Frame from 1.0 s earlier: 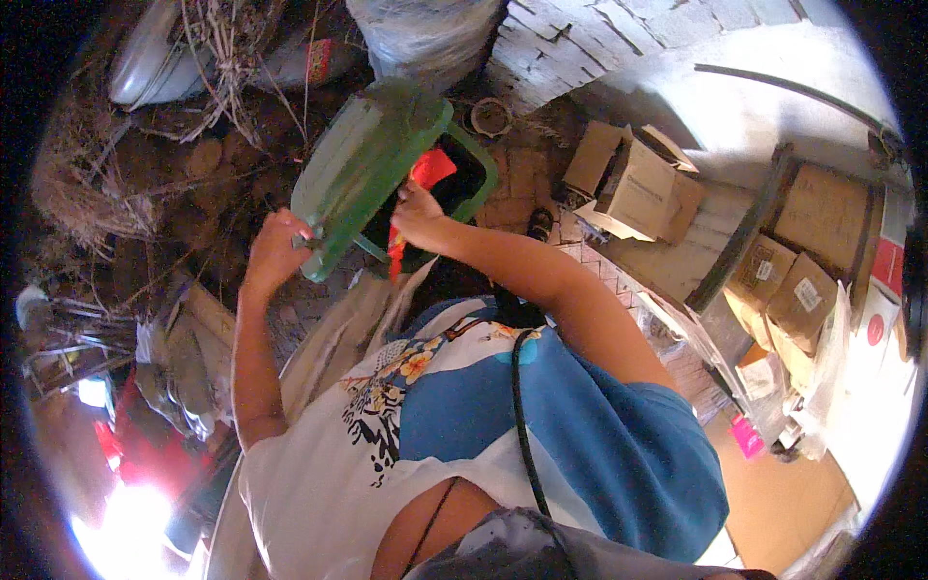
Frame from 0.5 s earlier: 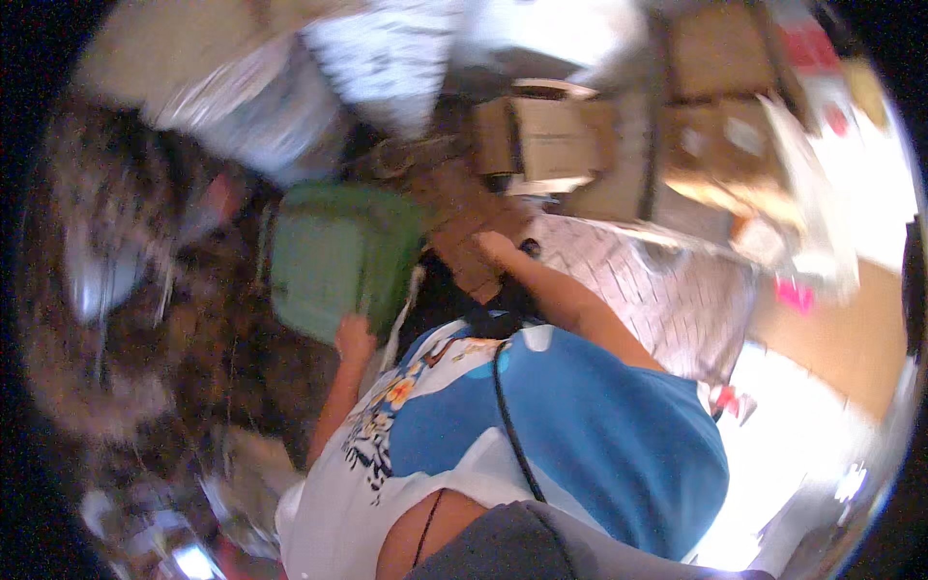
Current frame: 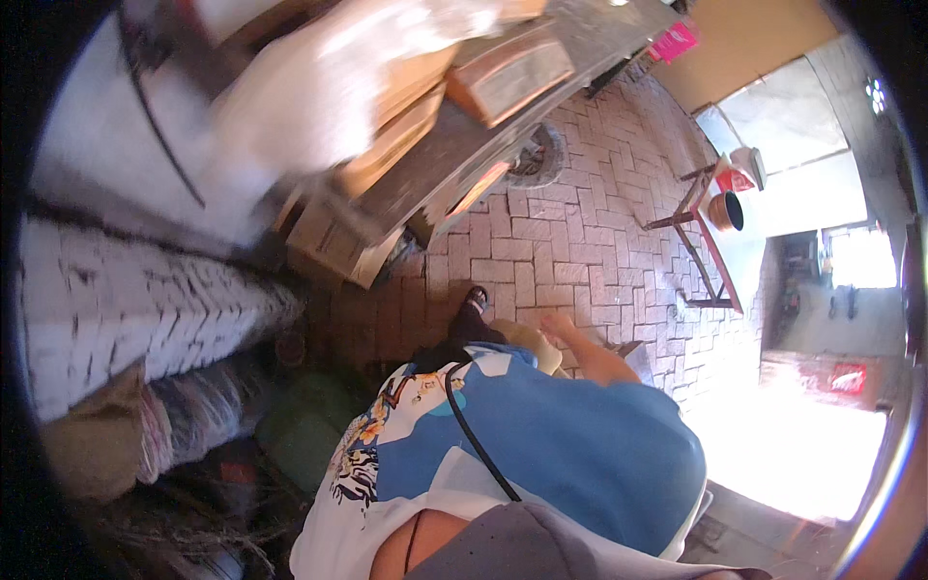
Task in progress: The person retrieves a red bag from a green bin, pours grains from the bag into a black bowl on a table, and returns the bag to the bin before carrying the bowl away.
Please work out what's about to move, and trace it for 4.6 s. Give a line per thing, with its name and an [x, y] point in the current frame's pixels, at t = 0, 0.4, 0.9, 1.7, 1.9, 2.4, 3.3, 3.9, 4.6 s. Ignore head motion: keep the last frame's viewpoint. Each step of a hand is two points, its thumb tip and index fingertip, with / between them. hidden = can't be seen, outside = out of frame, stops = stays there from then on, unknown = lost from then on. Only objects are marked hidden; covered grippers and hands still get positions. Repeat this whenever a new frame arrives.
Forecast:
black bowl with copper outside: [726, 212] [726, 212] [726, 212] [726, 212] [726, 212] [726, 212] [733, 235] [785, 305] [805, 305]
left hand: [367, 421]/[363, 423] [402, 289]/[396, 292] [585, 221]/[578, 220] [653, 216]/[648, 216] [680, 216]/[676, 218] [717, 212]/[701, 216] [720, 244]/[716, 246] [771, 306]/[771, 308] [794, 309]/[793, 312]
right hand: [539, 326]/[544, 325] [579, 341]/[576, 345] [580, 326]/[577, 325] [643, 310]/[639, 309] [655, 333]/[652, 332] [643, 345]/[641, 346] [703, 390]/[703, 388] [744, 382]/[742, 381] [760, 379]/[758, 380]

